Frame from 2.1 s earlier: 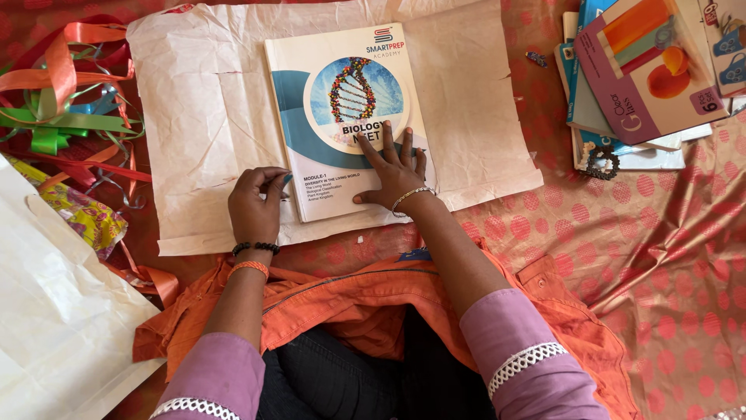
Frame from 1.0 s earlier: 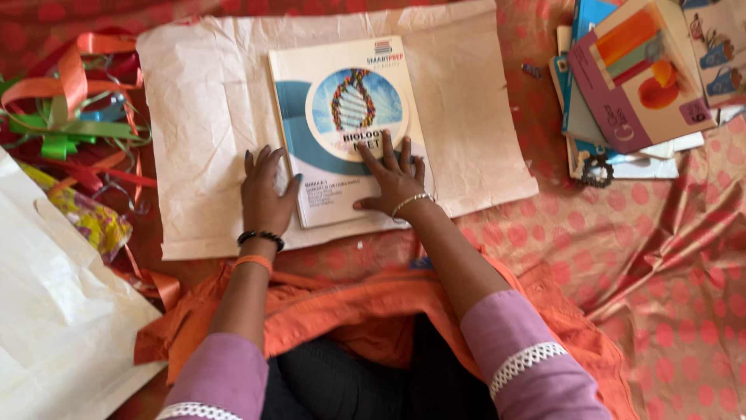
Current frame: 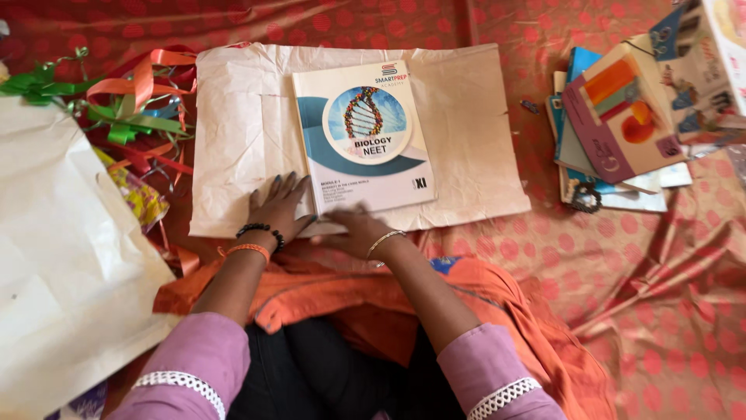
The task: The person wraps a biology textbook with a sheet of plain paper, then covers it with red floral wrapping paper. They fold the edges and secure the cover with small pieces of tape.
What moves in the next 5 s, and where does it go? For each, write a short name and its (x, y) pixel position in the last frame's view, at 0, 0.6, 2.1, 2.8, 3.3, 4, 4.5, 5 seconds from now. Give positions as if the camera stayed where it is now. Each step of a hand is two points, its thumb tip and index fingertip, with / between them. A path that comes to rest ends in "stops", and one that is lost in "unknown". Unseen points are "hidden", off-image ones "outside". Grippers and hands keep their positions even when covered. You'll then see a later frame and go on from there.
biology textbook: (364, 140) (364, 140) (378, 154) (353, 148) (355, 133) (355, 124) (355, 140) (354, 142)
red floral wrapping paper with white back: (357, 140) (393, 163) (344, 169) stops
orange shirt: (373, 294) (433, 287) (537, 234) stops
left hand: (312, 219)/(306, 177) (282, 226)/(256, 170) (331, 172)/(311, 146) (330, 169)/(313, 141) (328, 142)/(317, 116) (326, 131)/(314, 110) (326, 137)/(317, 113) (326, 152)/(310, 124)
right hand: (313, 246)/(319, 215) (365, 196)/(356, 188) (380, 158)/(381, 122) (360, 141)/(362, 118) (367, 130)/(364, 108) (364, 120)/(362, 98) (364, 123)/(362, 101) (359, 117)/(359, 93)

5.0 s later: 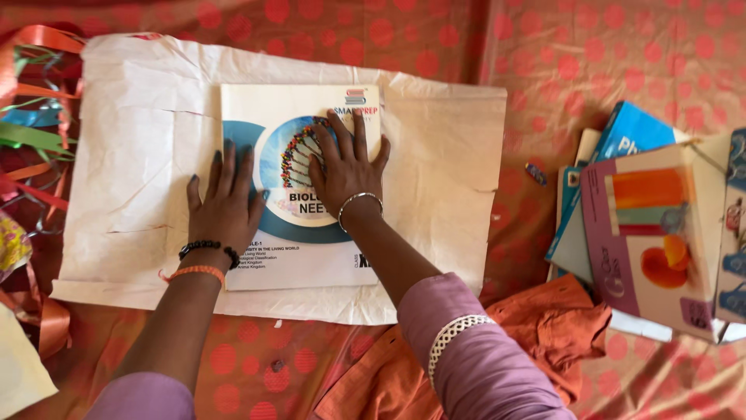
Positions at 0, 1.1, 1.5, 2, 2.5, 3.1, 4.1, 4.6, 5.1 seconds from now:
biology textbook: (303, 187) (308, 192) (325, 200) (302, 194) stops
red floral wrapping paper with white back: (283, 184) (283, 184) (283, 184) (307, 176) (305, 186) (297, 191) (282, 206) (287, 198) (301, 185)
left hand: (264, 193)/(247, 152) (254, 209)/(253, 151) (229, 185)/(213, 128) (161, 158)/(116, 104) (170, 165)/(100, 104) (150, 169)/(106, 102) (125, 158)/(85, 91) (124, 188)/(120, 137) (137, 194)/(129, 143)
right hand: (312, 158)/(318, 123) (326, 208)/(330, 167) (313, 166)/(321, 117) (262, 264)/(236, 197) (236, 254)/(233, 181) (250, 235)/(236, 177) (411, 222)/(410, 209) (232, 237)/(236, 227) (213, 229)/(215, 223)

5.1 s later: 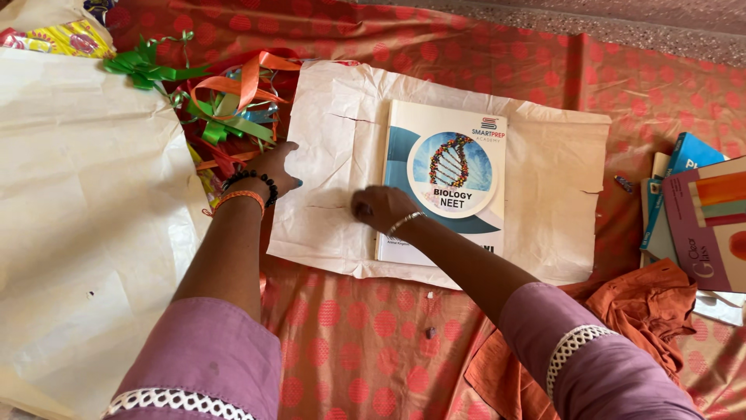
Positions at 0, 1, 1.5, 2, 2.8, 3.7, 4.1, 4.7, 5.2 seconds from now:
red floral wrapping paper with white back: (441, 177) (436, 172) (438, 173) (440, 178) (441, 209) (454, 206) (449, 203) (464, 223) (445, 221)
left hand: (298, 185)/(294, 146) (297, 194)/(290, 164) (307, 201)/(294, 149) (306, 201)/(295, 148) (302, 184)/(298, 150) (319, 166)/(323, 153) (318, 163)/(331, 152) (324, 164)/(339, 148) (344, 164)/(357, 146)
right hand: (358, 215)/(360, 210) (343, 200)/(344, 195) (346, 195)/(345, 194) (346, 203)/(346, 199) (340, 304)/(323, 303) (552, 225)/(576, 199) (554, 237)/(589, 215) (545, 210)/(567, 190) (470, 211)/(476, 182)

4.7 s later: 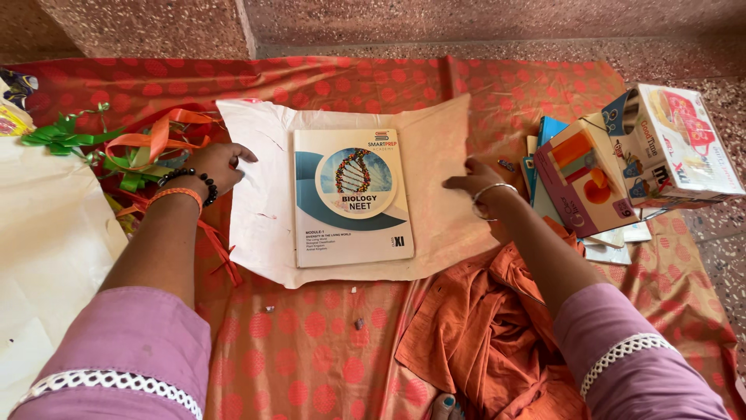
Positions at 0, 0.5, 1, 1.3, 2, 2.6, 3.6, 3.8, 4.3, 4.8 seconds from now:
red floral wrapping paper with white back: (353, 194) (332, 193) (342, 198) (347, 190) (332, 171) (331, 175) (331, 175) (329, 175) (334, 178) (329, 190)
left hand: (238, 178)/(252, 162) (257, 175)/(267, 158) (306, 167)/(316, 155) (323, 167)/(331, 156) (321, 194)/(316, 163) (332, 211)/(321, 178) (331, 217)/(321, 182) (329, 216)/(321, 181) (318, 207)/(294, 175) (301, 226)/(279, 200)
right hand: (443, 182)/(462, 164) (380, 195)/(384, 172) (350, 206)/(356, 184) (340, 208)/(348, 183) (359, 201)/(356, 186) (360, 194)/(357, 170) (357, 193)/(355, 169) (358, 191)/(355, 171) (374, 193)/(375, 169) (369, 210)/(371, 184)

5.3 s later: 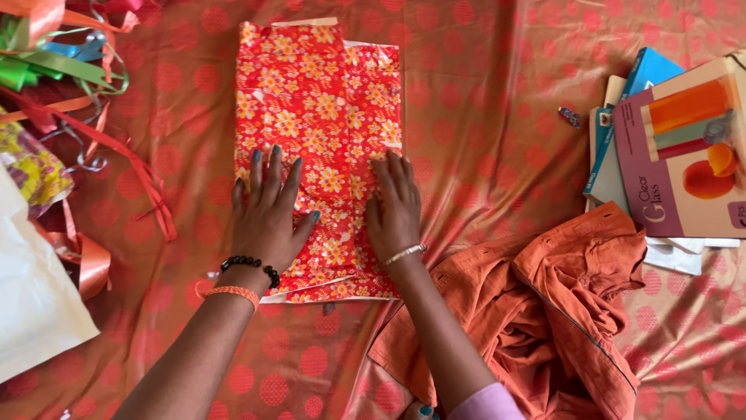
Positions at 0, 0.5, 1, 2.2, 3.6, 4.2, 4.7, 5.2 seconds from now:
red floral wrapping paper with white back: (318, 163) (313, 156) (313, 149) (314, 149) (314, 154) stops
left hand: (314, 216)/(296, 160) (318, 218)/(303, 162) (322, 217)/(303, 161) (315, 246)/(308, 185) (316, 252)/(310, 190) stops
right hand: (374, 195)/(377, 159) (356, 149)/(360, 111) (365, 122)/(370, 87) (335, 279)/(332, 263) (338, 278)/(329, 266) (333, 275)/(327, 263) (332, 272)/(328, 260) (340, 282)/(328, 266)

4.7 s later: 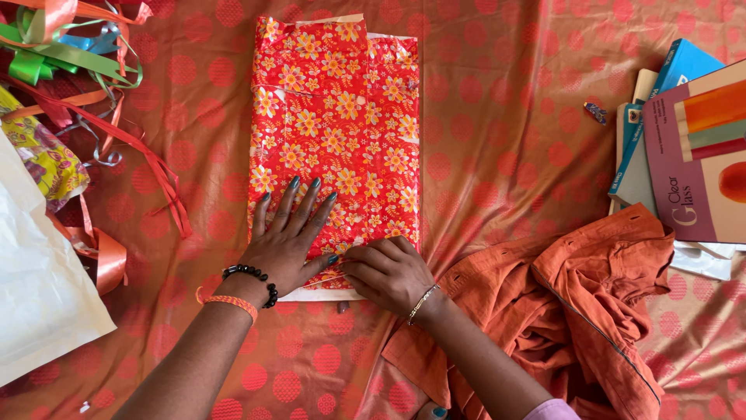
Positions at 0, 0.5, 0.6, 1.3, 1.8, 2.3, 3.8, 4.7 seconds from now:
left hand: (331, 258)/(331, 193) (333, 258)/(329, 196) (333, 260)/(330, 196) (342, 283)/(332, 197) (343, 261)/(332, 199) (367, 191)/(348, 138) (371, 181)/(347, 126) (368, 185)/(350, 127)
right hand: (349, 279)/(345, 267) (356, 290)/(345, 273) (356, 293)/(345, 277) (352, 297)/(352, 284) (353, 163)/(350, 127) (357, 156)/(354, 121) (379, 140)/(384, 105) (352, 62)/(368, 47)

